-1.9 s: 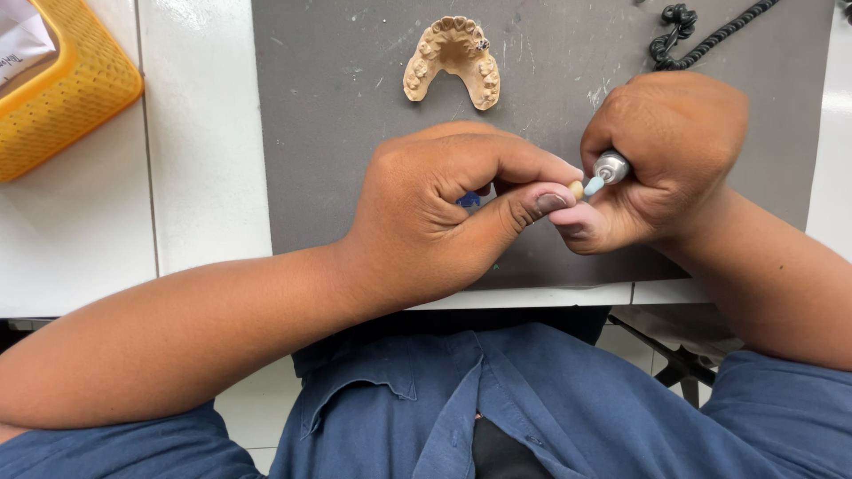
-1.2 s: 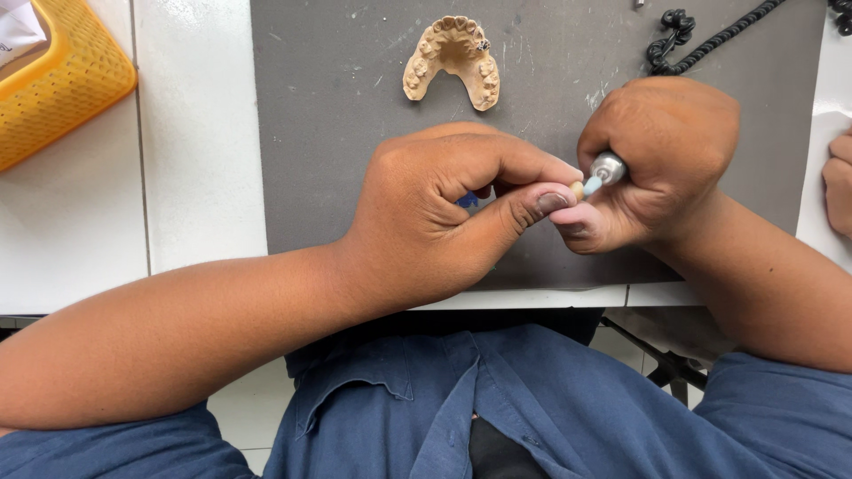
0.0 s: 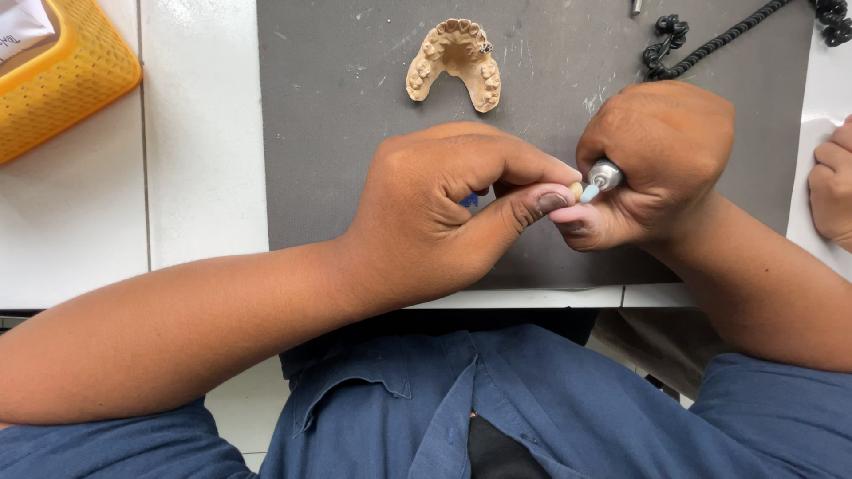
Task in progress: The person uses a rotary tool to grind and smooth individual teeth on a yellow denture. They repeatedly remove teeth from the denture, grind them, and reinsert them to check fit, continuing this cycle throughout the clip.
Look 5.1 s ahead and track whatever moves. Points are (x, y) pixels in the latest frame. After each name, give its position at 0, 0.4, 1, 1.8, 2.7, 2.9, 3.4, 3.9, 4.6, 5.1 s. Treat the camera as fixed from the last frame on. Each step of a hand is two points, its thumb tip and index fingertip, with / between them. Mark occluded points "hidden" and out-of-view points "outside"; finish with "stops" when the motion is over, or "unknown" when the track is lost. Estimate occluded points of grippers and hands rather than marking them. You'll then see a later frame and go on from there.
black rotary tool: (606, 173) (623, 168) (642, 183) (638, 155) (616, 166) (616, 166) (614, 172) stops
small ivory tooth: (575, 190) (571, 178) (573, 177) (576, 176) (586, 192) stops
left hand: (559, 200)/(558, 193) (551, 186)/(555, 170) (541, 163)/(545, 153) (557, 198)/(554, 186) (563, 204)/(563, 200) (567, 204)/(563, 199) (567, 207)/(564, 202) stops
right hand: (546, 216)/(597, 166) (543, 200)/(599, 163) (549, 150)/(580, 137) (560, 197)/(612, 156) (553, 216)/(602, 163) stops

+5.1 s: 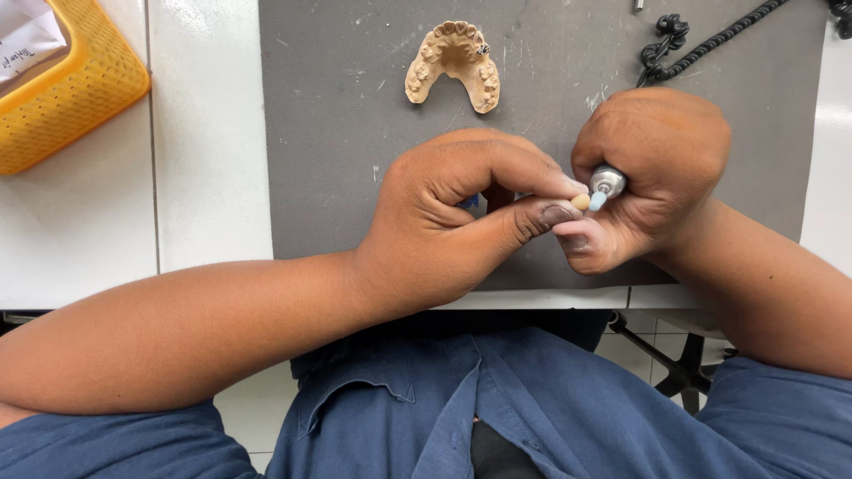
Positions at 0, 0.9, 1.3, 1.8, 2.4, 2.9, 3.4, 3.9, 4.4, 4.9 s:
black rotary tool: (608, 180) (642, 22) (663, 82) (649, 45) (641, 168) (616, 158) (606, 162) stops
small ivory tooth: (580, 201) (568, 182) (561, 176) (559, 160) (570, 174) (577, 177) (576, 182) (578, 180) stops
left hand: (562, 214)/(560, 209) (553, 209)/(547, 201) (544, 197)/(541, 189) (542, 178)/(545, 179) (556, 196)/(547, 185) (563, 200)/(549, 192) stops
right hand: (550, 221)/(594, 174) (645, 55)/(646, 44) (607, 101)/(625, 73) (609, 90)/(648, 33) (568, 216)/(614, 164) (547, 217)/(597, 163) (550, 214)/(587, 158) stops

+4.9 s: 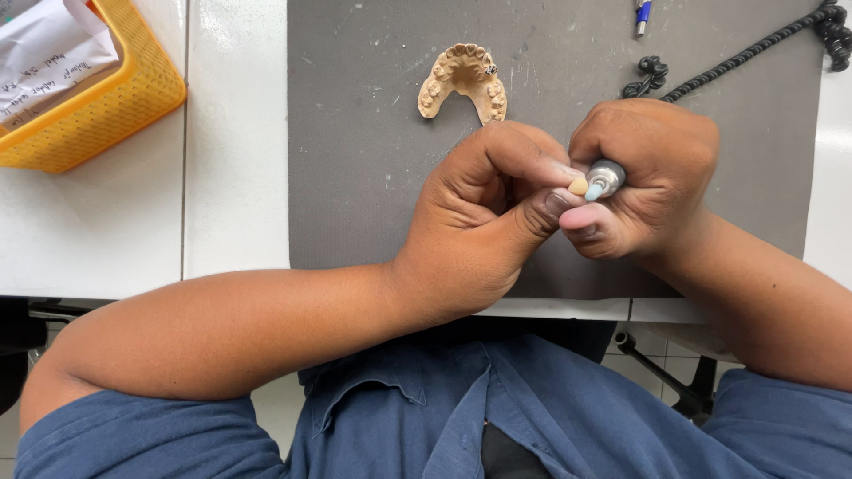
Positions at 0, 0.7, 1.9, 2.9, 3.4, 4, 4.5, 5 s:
black rotary tool: (606, 176) (628, 73) (684, 83) stops
small ivory tooth: (578, 186) (551, 164) (596, 149) (573, 189) (562, 210) (562, 217) (572, 213) hidden
yellow denture model: hidden hidden (538, 172) (563, 187) (557, 203) (557, 207) (560, 203) (539, 155)
left hand: (564, 205)/(552, 203) (541, 193)/(531, 185) (517, 187)/(522, 163) (536, 208)/(535, 197) (539, 211)/(542, 208) (541, 230)/(540, 221) (563, 218)/(575, 162) (537, 177)/(544, 141)
right hand: (554, 218)/(591, 172) (594, 88)/(616, 61) (600, 158)/(610, 139) (556, 214)/(566, 162) (559, 226)/(569, 179) (564, 235)/(573, 183) (572, 232)/(585, 177) (620, 329)/(622, 254)

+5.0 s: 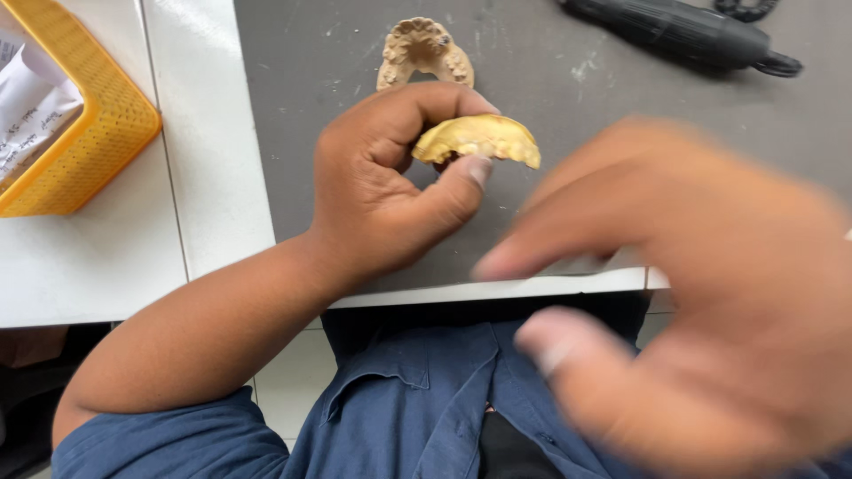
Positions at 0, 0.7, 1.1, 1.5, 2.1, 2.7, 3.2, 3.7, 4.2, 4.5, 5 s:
small ivory tooth: hidden hidden hidden hidden hidden hidden hidden hidden hidden (500, 156) (498, 176)
yellow denture model: (477, 138) (466, 140) (468, 149) (470, 166) (459, 136) (515, 90) (527, 113) (499, 53) (510, 114) (504, 156) (501, 173)
left hand: (478, 162)/(479, 122) (471, 162)/(476, 142) (467, 170)/(474, 145) (465, 191)/(475, 154) (469, 153)/(476, 127) (512, 151)/(519, 77) (505, 163)/(500, 98) (482, 98)/(472, 18) (492, 150)/(484, 98) (489, 186)/(476, 139) (488, 212)/(481, 145)
right hand: (550, 324)/(531, 241) outside outside (601, 76)/(609, 26) (510, 183)/(496, 134) (555, 113)/(568, 73) (566, 146)/(563, 81) (583, 109)/(666, 28) (550, 148)/(579, 90) (548, 185)/(570, 125) (545, 208)/(559, 151)

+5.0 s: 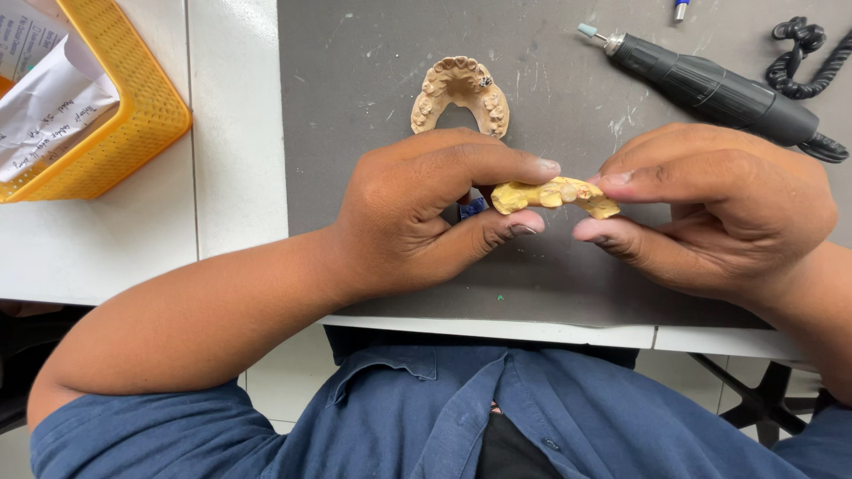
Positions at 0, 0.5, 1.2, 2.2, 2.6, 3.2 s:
small ivory tooth: (550, 197) (568, 164) (581, 171) (569, 173) (575, 191) (550, 210)
yellow denture model: (554, 194) (556, 165) (570, 167) (558, 171) (562, 190) (555, 208)
left hand: (537, 232)/(544, 167) (542, 198)/(539, 146) (553, 201)/(557, 136) (548, 203)/(549, 139) (537, 225)/(541, 166) (532, 243)/(537, 187)
right hand: (587, 232)/(614, 180) (654, 202)/(707, 188) (597, 326)/(633, 334) (632, 351)/(676, 348) (602, 226)/(659, 158) (578, 239)/(607, 182)

